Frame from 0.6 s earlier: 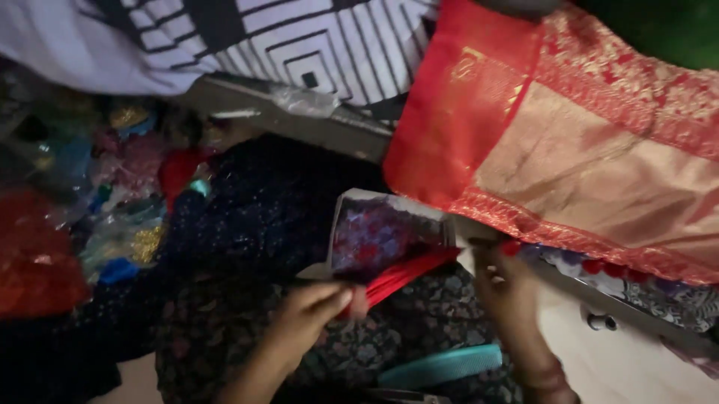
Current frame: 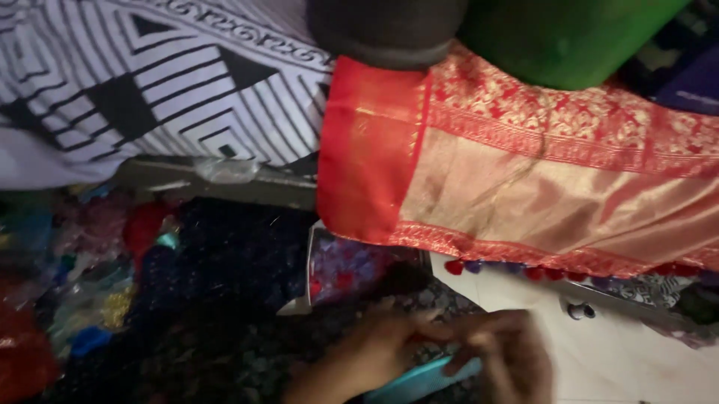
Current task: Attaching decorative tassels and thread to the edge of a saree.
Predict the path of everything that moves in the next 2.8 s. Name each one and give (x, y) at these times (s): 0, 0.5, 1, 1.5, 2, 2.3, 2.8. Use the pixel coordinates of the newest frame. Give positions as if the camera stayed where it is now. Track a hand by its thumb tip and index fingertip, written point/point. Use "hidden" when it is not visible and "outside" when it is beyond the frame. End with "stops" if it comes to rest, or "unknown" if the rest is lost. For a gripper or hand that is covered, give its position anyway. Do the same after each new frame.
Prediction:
red thread bundle: (433, 336) (590, 350) (470, 339) (438, 338) hidden hidden hidden
red and gold saree with tassels: (517, 180) (517, 180) (515, 193) (522, 194) (510, 190) stops
left hand: (420, 352)/(433, 311) (454, 286)/(449, 256) (456, 276)/(456, 295) (445, 279)/(452, 280) (442, 300)/(445, 291) (443, 301)/(445, 285) (444, 289)/(447, 291)
right hand: (487, 336)/(486, 331) (706, 333)/(699, 324) (506, 357)/(504, 343) (470, 315)/(467, 314) (458, 317)/(445, 306) (464, 320)/(456, 308) (444, 309)/(438, 301)

